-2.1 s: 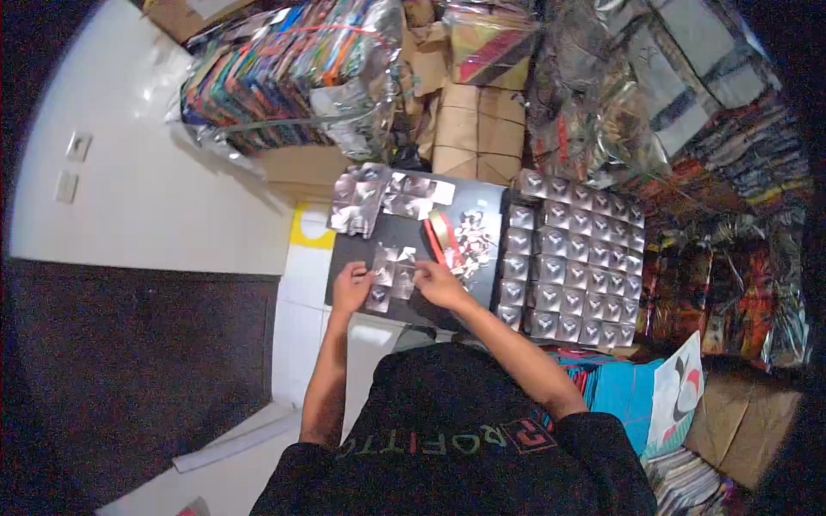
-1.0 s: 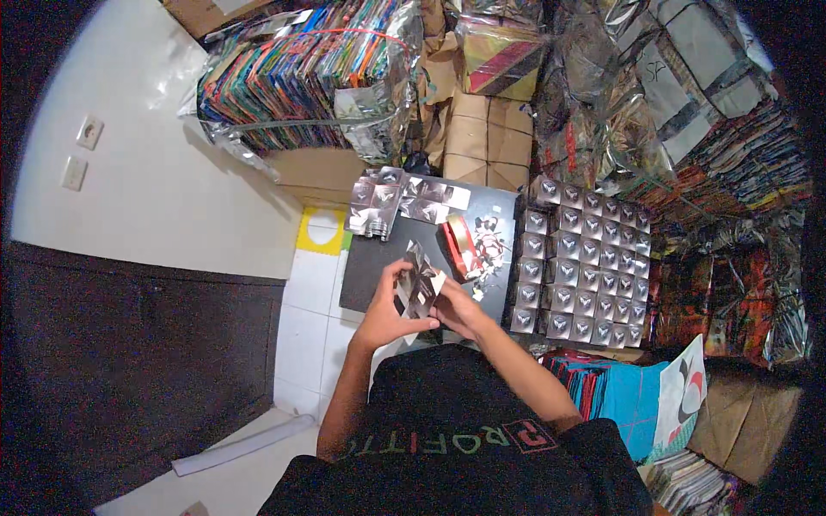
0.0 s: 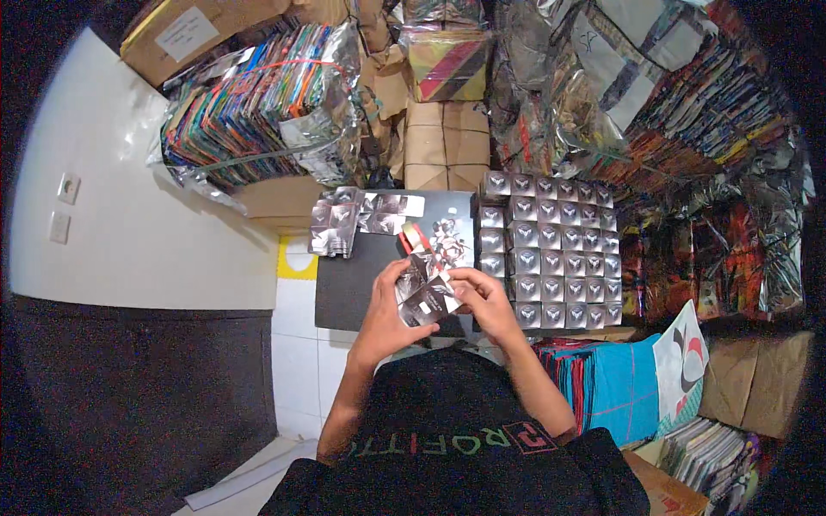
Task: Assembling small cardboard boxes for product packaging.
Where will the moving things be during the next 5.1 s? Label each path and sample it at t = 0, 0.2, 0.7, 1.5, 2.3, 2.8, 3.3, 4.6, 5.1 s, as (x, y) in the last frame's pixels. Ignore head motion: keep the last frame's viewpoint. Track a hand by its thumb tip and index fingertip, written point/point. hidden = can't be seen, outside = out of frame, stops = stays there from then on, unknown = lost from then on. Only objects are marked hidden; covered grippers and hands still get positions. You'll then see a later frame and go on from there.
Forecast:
silver-black printed cardboard box blank: (425, 292) (436, 294) (455, 303) (464, 309) (455, 307) (450, 307) (454, 310) (448, 303) (445, 304)
left hand: (433, 327)/(404, 263) (441, 329)/(421, 268) (448, 332)/(448, 278) (446, 338)/(471, 289) (437, 334)/(464, 287) (436, 337)/(453, 288) (437, 339)/(460, 294) (447, 318)/(444, 301) (443, 300)/(443, 296)
right hand: (455, 288)/(445, 276) (467, 293)/(456, 274) (479, 313)/(470, 292) (482, 317)/(478, 306) (472, 311)/(468, 302) (454, 307)/(457, 292) (452, 306)/(448, 279) (476, 279)/(470, 270) (468, 287)/(466, 283)

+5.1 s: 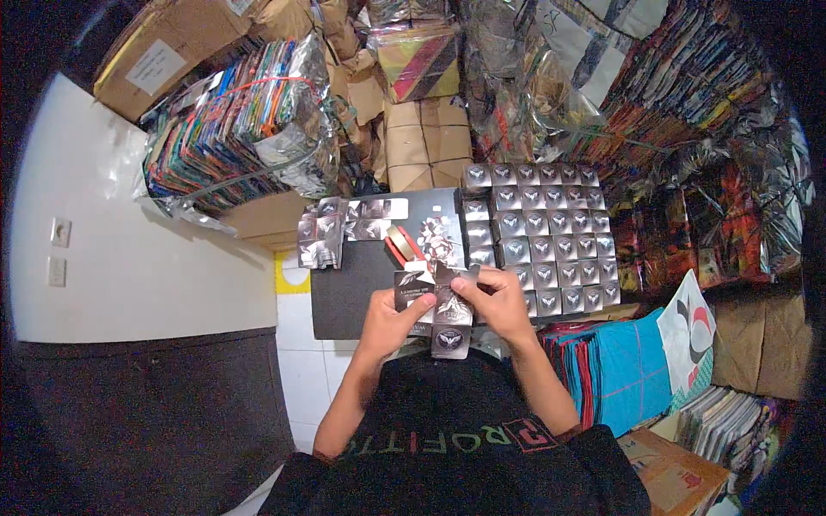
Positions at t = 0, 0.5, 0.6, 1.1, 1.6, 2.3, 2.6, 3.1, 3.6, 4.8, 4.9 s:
silver-black printed cardboard box blank: (435, 304) (439, 321) (440, 315) (448, 307) (449, 298) (450, 273) (446, 270) (445, 275) (455, 301) (447, 308) (451, 313)
left hand: (432, 301)/(432, 297) (426, 294)/(429, 296) (429, 289)/(433, 293) (448, 308)/(447, 305) (446, 296)/(445, 292) (444, 284)/(443, 278) (436, 285)/(436, 281) (436, 291)/(436, 285) (439, 302)/(441, 298) (461, 332)/(435, 283) (466, 337)/(444, 291)
right hand: (455, 285)/(453, 280) (466, 280)/(455, 274) (468, 282)/(457, 275) (468, 293)/(469, 293) (463, 307)/(461, 301) (471, 307)/(468, 288) (473, 315)/(470, 305) (472, 315)/(467, 306) (474, 304)/(471, 291) (478, 307)/(471, 291) (472, 307)/(469, 298)

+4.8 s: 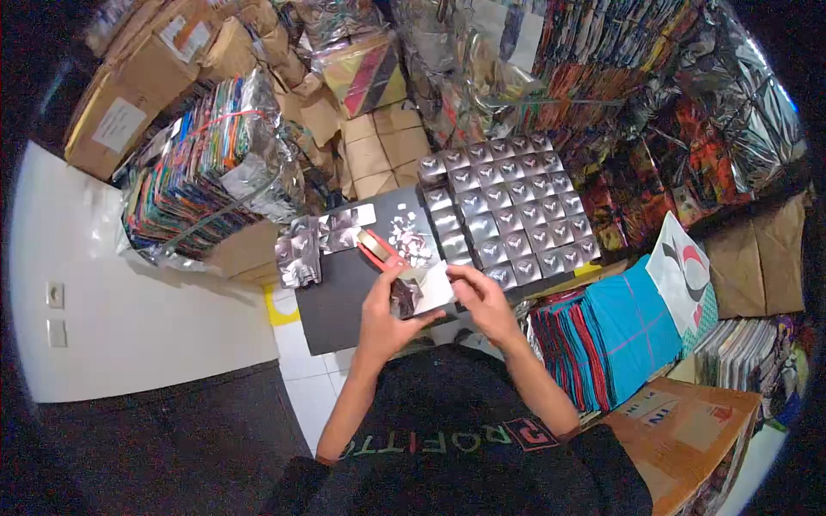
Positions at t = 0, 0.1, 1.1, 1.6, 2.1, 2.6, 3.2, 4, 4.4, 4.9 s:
silver-black printed cardboard box blank: (422, 292) (428, 296) (434, 310) (432, 304) (439, 296) (438, 306) (436, 303) (434, 307) (428, 310) (425, 318)
left hand: (440, 312)/(406, 269) (446, 316)/(414, 275) (432, 315)/(428, 284) (430, 315)/(416, 284) (445, 315)/(421, 278) (449, 336)/(418, 276) (443, 334)/(418, 285) (447, 336)/(420, 289) (409, 304)/(415, 283) (401, 299)/(422, 311)
right hand: (451, 284)/(443, 272) (446, 286)/(444, 279) (444, 302)/(445, 294) (457, 271)/(451, 259) (466, 264)/(460, 246) (450, 277)/(447, 267) (445, 273)/(443, 262) (447, 294)/(440, 283) (444, 287)/(438, 266) (436, 286)/(430, 271)

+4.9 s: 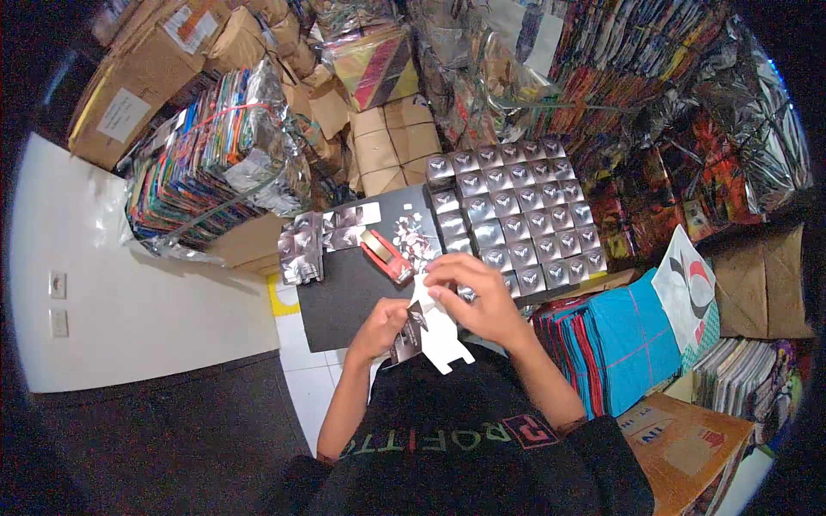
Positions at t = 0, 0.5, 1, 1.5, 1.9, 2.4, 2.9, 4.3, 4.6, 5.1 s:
silver-black printed cardboard box blank: (425, 329) (425, 338) (424, 319) (421, 311) (412, 288) (402, 276) (417, 298) (407, 293) (409, 289) (421, 284)
left hand: (401, 309)/(423, 318) (414, 319)/(434, 312) (422, 318)/(421, 304) (406, 295)/(411, 289) (370, 281)/(401, 271) (371, 266)/(397, 258) (395, 289)/(415, 283) (391, 284)/(408, 276) (394, 281)/(406, 272) (400, 282)/(390, 262)
right hand: (437, 298)/(431, 282) (439, 321)/(431, 309) (441, 310)/(431, 306) (435, 313)/(452, 315) (454, 273)/(459, 244) (438, 331)/(417, 290) (435, 291)/(444, 261) (425, 324)/(424, 276) (443, 319)/(428, 292) (449, 315)/(446, 293)

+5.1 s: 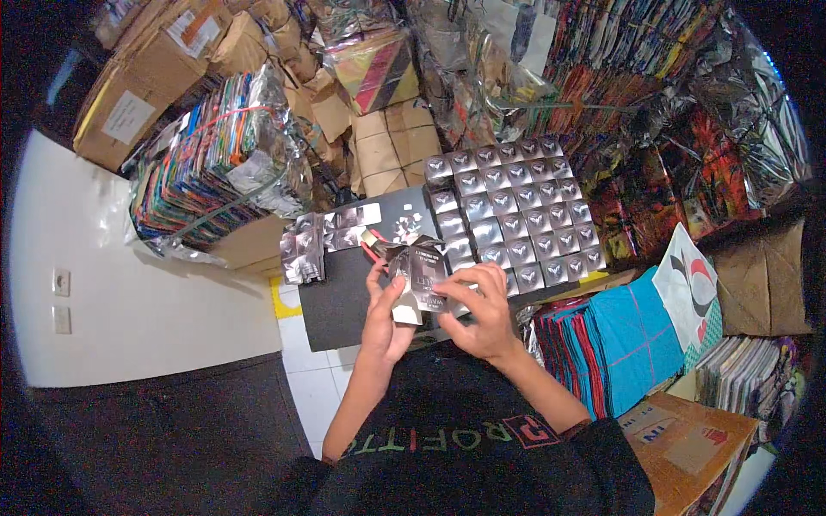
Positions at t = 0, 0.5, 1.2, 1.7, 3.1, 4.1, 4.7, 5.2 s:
silver-black printed cardboard box blank: (418, 280) (417, 283) (421, 285) (410, 280) (421, 260) (425, 278) (423, 265) (415, 259)
left hand: (398, 279)/(388, 259) (419, 289)/(393, 258) (418, 291)/(409, 284) (412, 280)/(407, 280) (435, 303)/(382, 249) (418, 298)/(415, 257) (388, 271)/(407, 251) (404, 268)/(411, 248)
right hand: (446, 311)/(442, 288) (451, 294)/(454, 279) (453, 285)/(460, 269) (438, 315)/(442, 299) (458, 262)/(460, 234) (438, 260)/(437, 249) (444, 254)/(450, 238) (439, 255)/(459, 229)

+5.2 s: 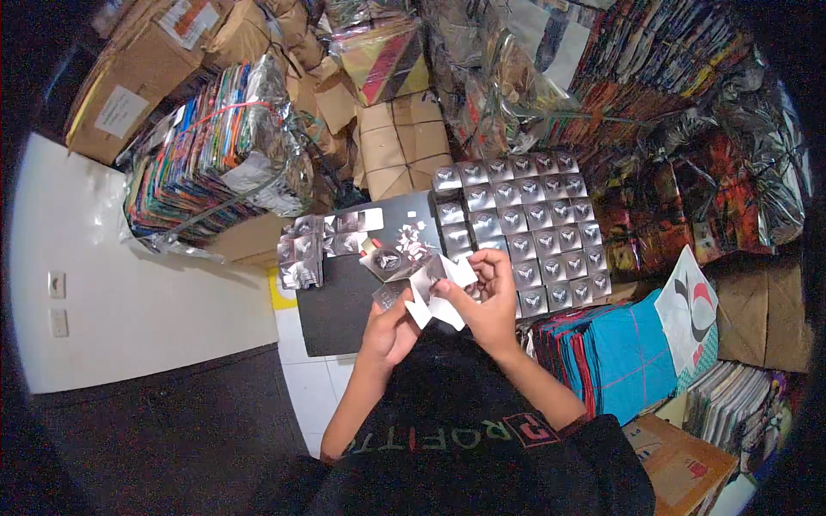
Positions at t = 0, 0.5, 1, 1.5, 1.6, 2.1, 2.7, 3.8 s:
silver-black printed cardboard box blank: (418, 284) (407, 290) (407, 304) (408, 305) (406, 305) (390, 296) (381, 297) (387, 314)
left hand: (407, 293)/(415, 269) (383, 296)/(400, 273) (389, 307)/(404, 283) (399, 320)/(411, 288) (390, 314)/(406, 286) (398, 310)/(402, 284) (396, 317)/(390, 287) (404, 343)/(395, 296)
right hand: (444, 285)/(467, 256) (442, 301)/(431, 275) (443, 312)/(432, 296) (436, 314)/(438, 279) (436, 314)/(441, 278) (432, 319)/(428, 296) (432, 325)/(433, 306) (427, 332)/(446, 293)

